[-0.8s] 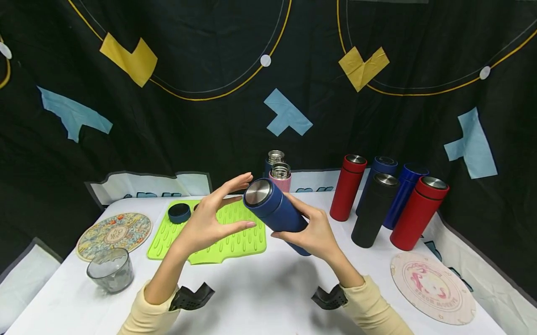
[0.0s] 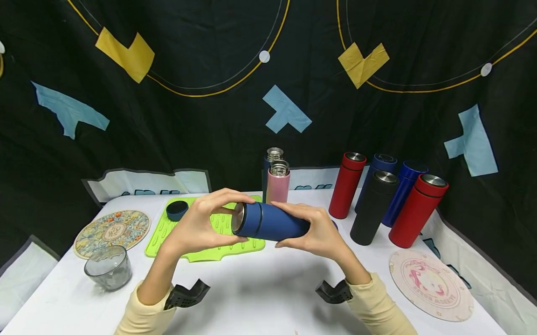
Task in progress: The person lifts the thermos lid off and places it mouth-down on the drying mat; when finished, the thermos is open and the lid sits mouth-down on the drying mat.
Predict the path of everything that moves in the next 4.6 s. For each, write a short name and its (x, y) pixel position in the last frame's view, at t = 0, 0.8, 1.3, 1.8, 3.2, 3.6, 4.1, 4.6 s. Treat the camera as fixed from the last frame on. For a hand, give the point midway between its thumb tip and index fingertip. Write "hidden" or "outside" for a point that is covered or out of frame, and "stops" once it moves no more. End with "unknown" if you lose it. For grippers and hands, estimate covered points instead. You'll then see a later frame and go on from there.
blue thermos body: (290, 224) (297, 214) (300, 214) hidden (302, 216) (304, 217) (304, 218) (304, 210)
blue thermos lid with steel top: (247, 220) (249, 211) (250, 210) (252, 213) (254, 209) (255, 213) (254, 211) (244, 200)
left hand: (243, 221) (243, 207) (245, 208) (247, 215) (249, 208) (252, 212) (250, 211) (240, 199)

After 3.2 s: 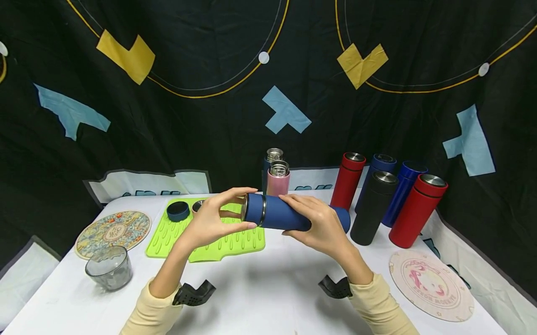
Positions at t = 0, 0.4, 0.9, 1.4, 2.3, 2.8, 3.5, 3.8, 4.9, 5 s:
blue thermos body: (302, 216) (304, 217) (303, 217) (304, 210) (293, 212) (285, 215) (279, 212) stops
blue thermos lid with steel top: (253, 209) (255, 213) (254, 211) (244, 200) (239, 197) (236, 199) (229, 202) stops
left hand: (248, 208) (252, 212) (250, 211) (239, 199) (235, 197) (233, 198) (227, 201) stops
right hand: (275, 216) (278, 217) (278, 218) (283, 211) (280, 207) (277, 206) stops

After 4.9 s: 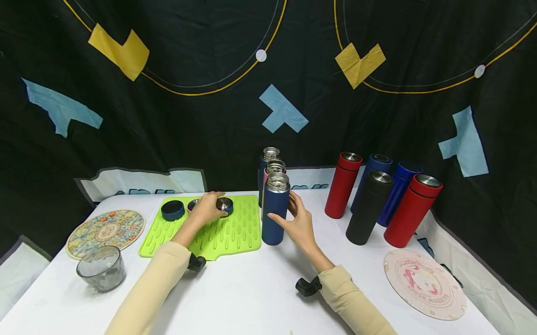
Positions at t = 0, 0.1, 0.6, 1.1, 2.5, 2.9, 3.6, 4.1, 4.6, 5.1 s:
black thermos body: (367, 212) (367, 212) (367, 212) (367, 212) (368, 213) (367, 213) (344, 233) (310, 244) (289, 226) (283, 230)
black thermos lid with steel top: (380, 181) (380, 181) (380, 181) (380, 181) (380, 181) (381, 182) (350, 195) (299, 212) (257, 213) (248, 224)
left hand: (221, 203) (221, 203) (217, 217) (202, 240) (195, 248) (194, 248) (206, 232) (235, 227) (249, 219) (250, 226)
right hand: (272, 202) (274, 202) (281, 210) (299, 215) (370, 197) (366, 198) (340, 214) (300, 229) (270, 223) (264, 227)

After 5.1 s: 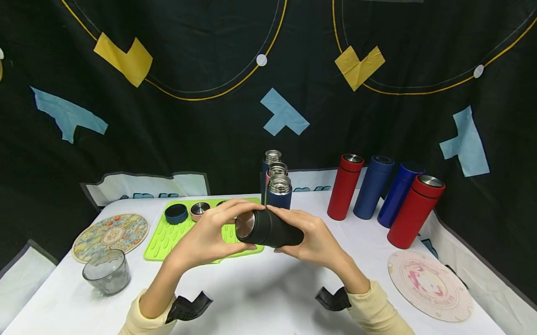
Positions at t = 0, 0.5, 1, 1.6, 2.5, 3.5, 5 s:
black thermos body: (286, 232) (288, 232) (297, 225) (297, 231) (298, 235) (299, 235) (302, 231)

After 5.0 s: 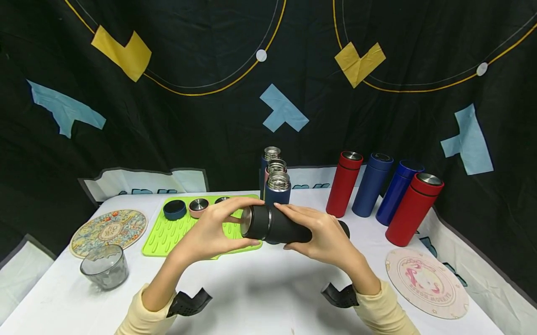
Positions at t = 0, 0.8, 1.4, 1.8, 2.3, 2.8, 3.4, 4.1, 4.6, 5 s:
black thermos body: (300, 228) (301, 226) (305, 222) (308, 211) (318, 196) (309, 188) (300, 182) stops
black thermos lid with steel top: (255, 222) (255, 221) (249, 212) (236, 207) (231, 204) (238, 200) (249, 200) (252, 204) stops
left hand: (254, 224) (255, 222) (248, 212) (234, 207) (230, 205) (236, 199) (246, 200) stops
right hand: (274, 227) (275, 225) (279, 220) (291, 208) (308, 184) (303, 175) (296, 170) (293, 169) (294, 172) (298, 180)

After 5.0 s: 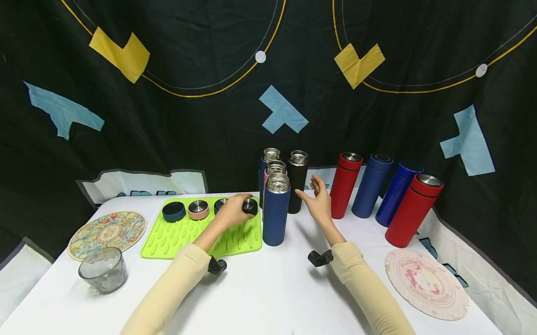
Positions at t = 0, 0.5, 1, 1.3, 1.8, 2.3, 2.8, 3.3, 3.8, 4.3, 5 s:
red thermos with lid: (344, 185) (344, 185) (344, 185) (344, 185) (342, 185) (341, 188) (333, 187) (318, 196) (295, 214) (281, 229) (289, 225)
left hand: (247, 206) (239, 221) (210, 238) (197, 247) (191, 250) (194, 249) (215, 225) (245, 200) (252, 205) (258, 226) (257, 224)
right hand: (298, 182) (316, 188) (340, 183) (341, 180) (337, 180) (338, 181) (331, 179) (314, 189) (291, 212) (276, 230) (281, 227)

